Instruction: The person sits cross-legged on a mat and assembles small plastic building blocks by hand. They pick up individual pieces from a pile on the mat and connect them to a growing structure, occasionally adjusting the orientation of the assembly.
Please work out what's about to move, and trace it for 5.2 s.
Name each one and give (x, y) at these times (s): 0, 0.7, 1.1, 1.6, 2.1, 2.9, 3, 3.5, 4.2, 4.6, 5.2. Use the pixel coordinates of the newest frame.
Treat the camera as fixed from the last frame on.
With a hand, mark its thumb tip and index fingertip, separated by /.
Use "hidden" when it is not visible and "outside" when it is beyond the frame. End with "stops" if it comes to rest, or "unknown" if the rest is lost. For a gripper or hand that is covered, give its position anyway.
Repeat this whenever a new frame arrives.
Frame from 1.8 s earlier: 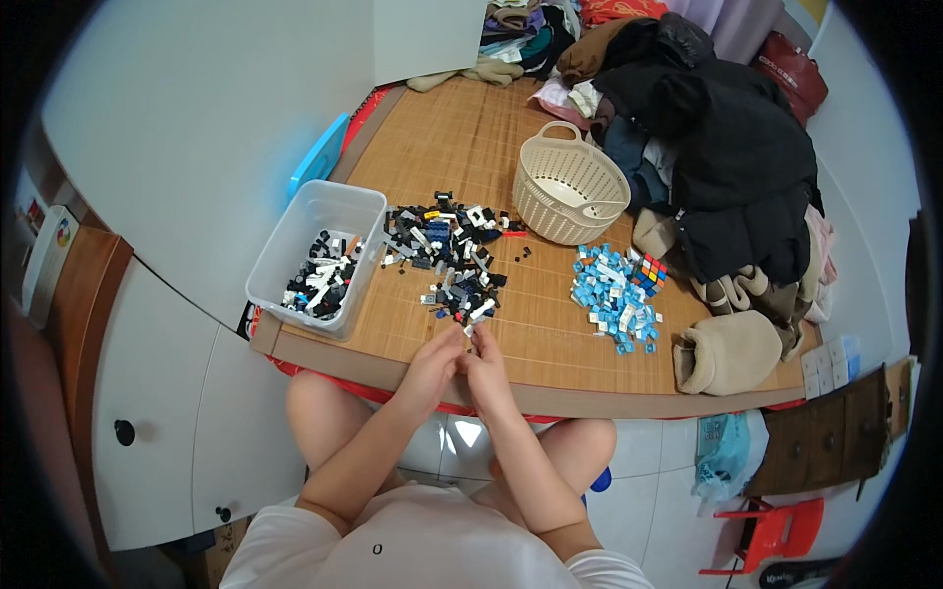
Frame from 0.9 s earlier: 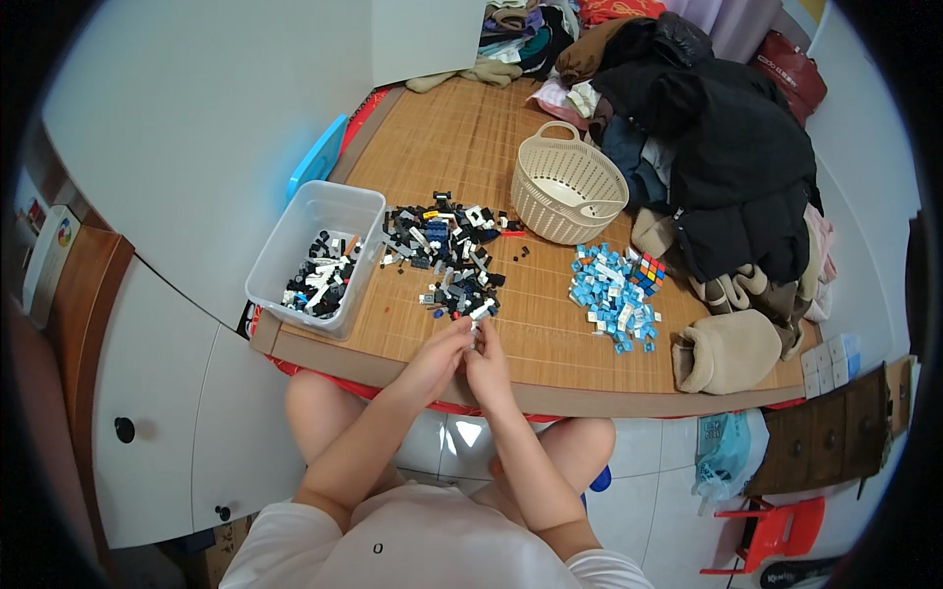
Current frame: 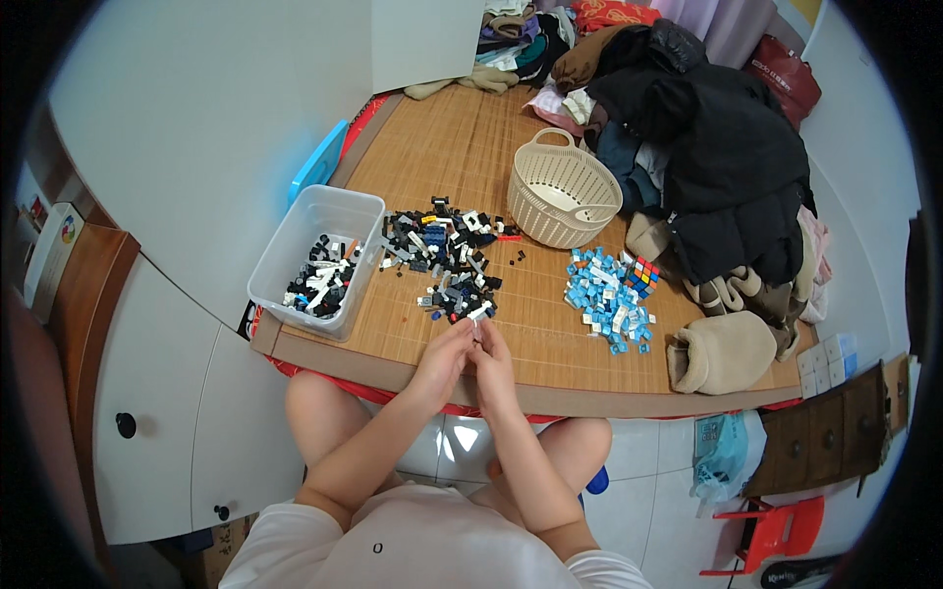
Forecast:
small bunch of white and grey bricks: (477, 330) (379, 295) (315, 290) hidden hidden hidden hidden hidden hidden hidden hidden
small bunch of blue, red and black bricks: hidden hidden hidden hidden (435, 316) (450, 320) stops
left hand: (470, 335)/(474, 320) (365, 327)/(369, 292) (296, 317)/(301, 281) (304, 319)/(308, 281) (409, 339)/(411, 318) (434, 326)/(435, 306) (437, 325)/(439, 307) (442, 328)/(443, 310) (446, 333)/(452, 314) stops
right hand: (471, 346)/(482, 318) (377, 337)/(390, 289) (314, 322)/(330, 273) (341, 330)/(354, 280) (476, 374)/(498, 341) (445, 343)/(468, 312) (445, 342)/(464, 313) (443, 340)/(464, 312) (446, 347)/(464, 314) stops

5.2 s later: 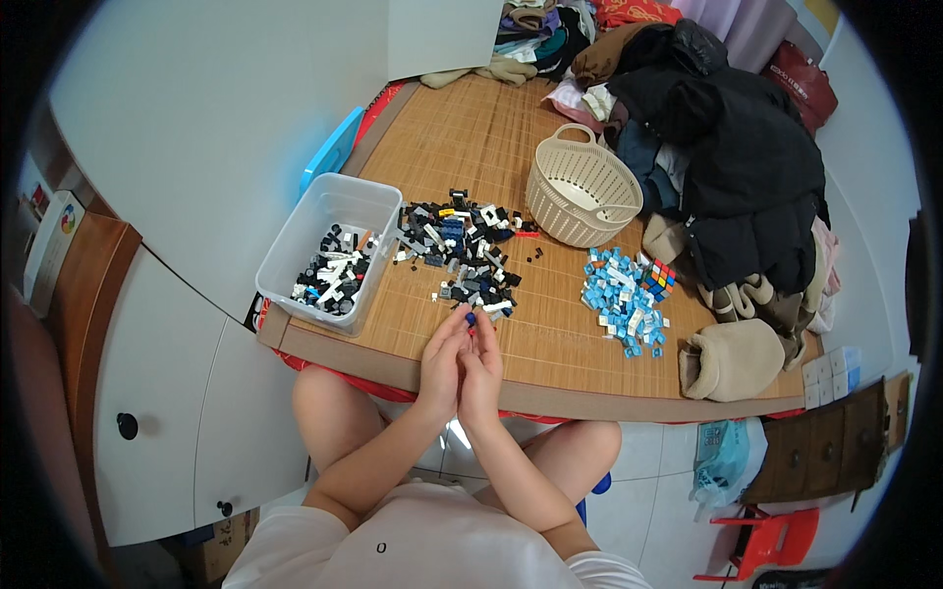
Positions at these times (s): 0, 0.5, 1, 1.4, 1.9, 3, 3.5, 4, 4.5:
small bunch of blue, red and black bricks: (470, 321) (427, 309) (340, 283) (337, 295) hidden hidden hidden hidden hidden
left hand: (461, 330)/(467, 309) (414, 327)/(421, 295) (322, 309)/(327, 271) (312, 307)/(318, 269) (392, 323)/(402, 292) (458, 326)/(457, 305) (469, 332)/(472, 310) stops
right hand: (463, 349)/(479, 312) (427, 342)/(439, 298) (342, 324)/(355, 272) (338, 317)/(350, 269) (407, 336)/(417, 295) (469, 342)/(487, 309) stops

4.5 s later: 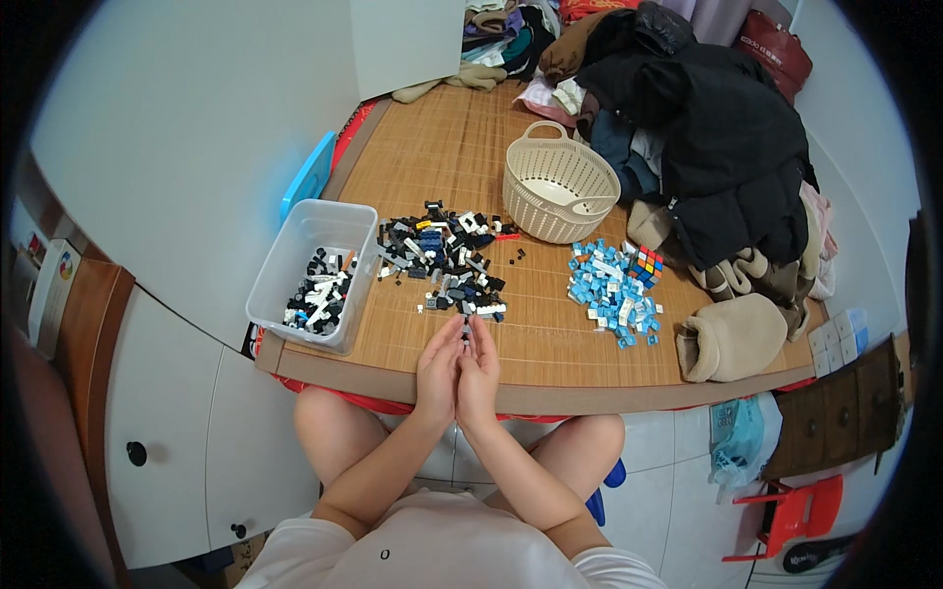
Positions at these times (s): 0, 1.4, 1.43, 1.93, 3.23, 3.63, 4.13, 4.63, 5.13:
small bunch of grey, black and white bricks: (466, 333) (314, 313) (315, 316) hidden hidden hidden hidden hidden hidden
long white brick with grey and black pieces: (491, 309) (491, 309) (491, 309) (491, 309) (486, 309) (470, 314) stops
left hand: (457, 342)/(459, 319) (297, 333)/(300, 295) (297, 333)/(300, 295) (299, 331)/(300, 296) (450, 347)/(449, 327) (460, 342)/(460, 323) (464, 338)/(465, 323) (468, 338)/(466, 322) (468, 346)/(469, 327)
right hand: (462, 354)/(475, 317) (317, 335)/(320, 287) (317, 335)/(320, 287) (327, 336)/(327, 287) (494, 338)/(504, 309) (476, 352)/(480, 321) (467, 346)/(480, 318) (470, 347)/(478, 317) (474, 350)/(481, 321)

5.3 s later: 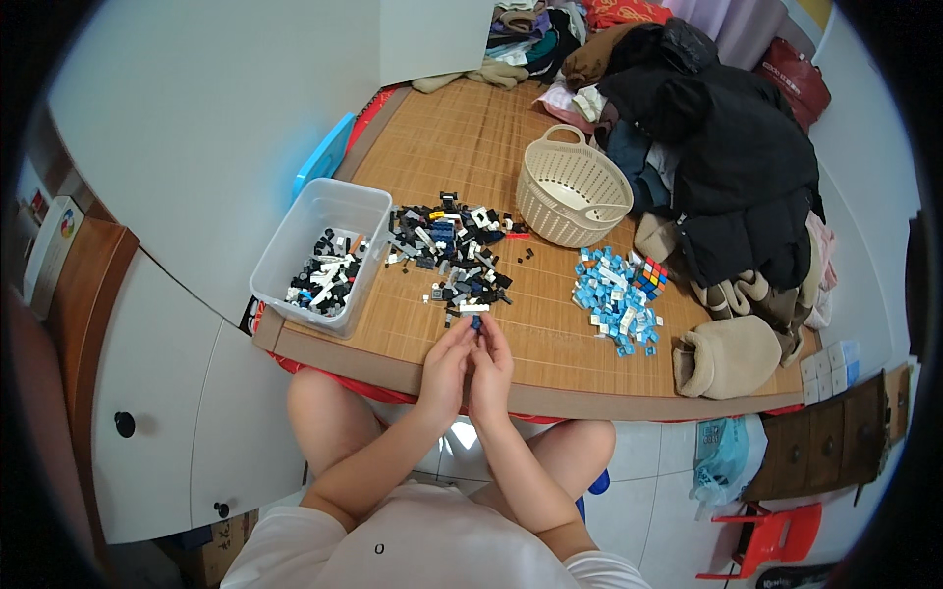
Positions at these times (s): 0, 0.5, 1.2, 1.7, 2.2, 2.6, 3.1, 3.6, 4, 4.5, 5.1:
small bunch of dark blue and black bricks: (476, 324) (424, 297) (313, 288) hidden hidden hidden hidden hidden hidden hidden hidden
left hand: (467, 342)/(470, 320) (418, 336)/(418, 298) (317, 324)/(314, 286) (332, 331)/(330, 288) (411, 316)/(407, 291) (434, 304)/(429, 284) (449, 324)/(446, 300) (451, 328)/(452, 310) (450, 324)/(451, 308) (441, 332)/(440, 311) (445, 322)/(450, 309)
right hand: (474, 346)/(484, 314) (432, 334)/(440, 290) (330, 320)/(331, 273) (356, 327)/(361, 280) (462, 356)/(483, 322) (461, 350)/(485, 320) (446, 341)/(464, 311) (452, 338)/(466, 309) (453, 338)/(464, 309) (461, 346)/(475, 314) (450, 334)/(461, 307)

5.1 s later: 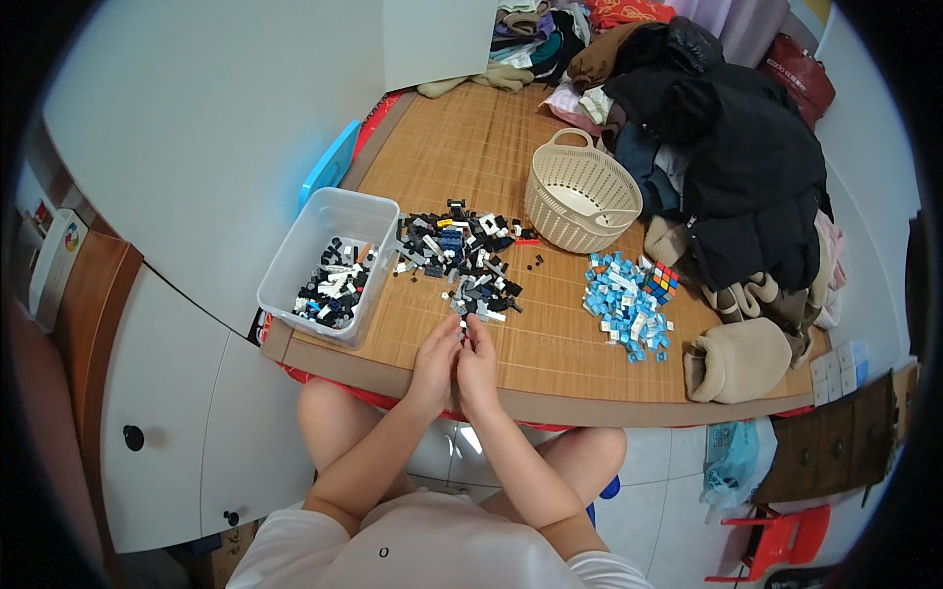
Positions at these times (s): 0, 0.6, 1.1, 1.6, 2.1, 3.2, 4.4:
bunch of tiny white and grey pieces: (463, 330) (465, 334) (457, 327) (390, 302) (324, 291) hidden hidden
long white brick with grey and black pieces: (494, 315) (494, 315) (494, 315) (494, 315) (494, 315) (494, 315) (484, 349)
left hand: (455, 332)/(459, 317) (456, 337)/(461, 320) (442, 340)/(449, 316) (372, 329)/(380, 289) (306, 319)/(312, 282) (434, 327)/(435, 302) (446, 349)/(449, 322)
right hand: (460, 343)/(470, 316) (463, 350)/(470, 320) (458, 354)/(466, 315) (397, 337)/(403, 287) (333, 325)/(337, 277) (494, 348)/(509, 317) (491, 368)/(499, 332)

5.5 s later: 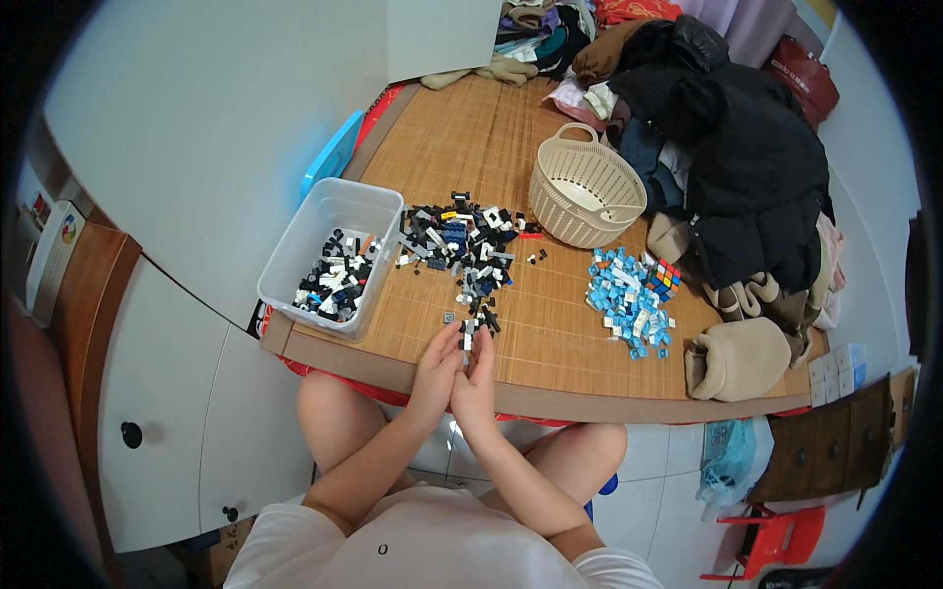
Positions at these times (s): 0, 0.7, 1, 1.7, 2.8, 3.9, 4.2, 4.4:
long white brick with grey and black pieces: (469, 339) (472, 331) (471, 330) (471, 328) (482, 324) (341, 285) (325, 281) (327, 290)
left hand: (458, 352)/(458, 325) (464, 345)/(467, 322) (459, 345)/(462, 321) (458, 350)/(459, 321) (471, 343)/(477, 319) (328, 320)/(340, 279) (310, 310)/(320, 273) (311, 310)/(320, 275)
right hand: (458, 364)/(484, 328) (464, 363)/(476, 330) (467, 364)/(480, 330) (464, 358)/(480, 326) (473, 359)/(486, 326) (363, 337)/(366, 285) (350, 326)/(349, 281) (351, 324)/(353, 282)

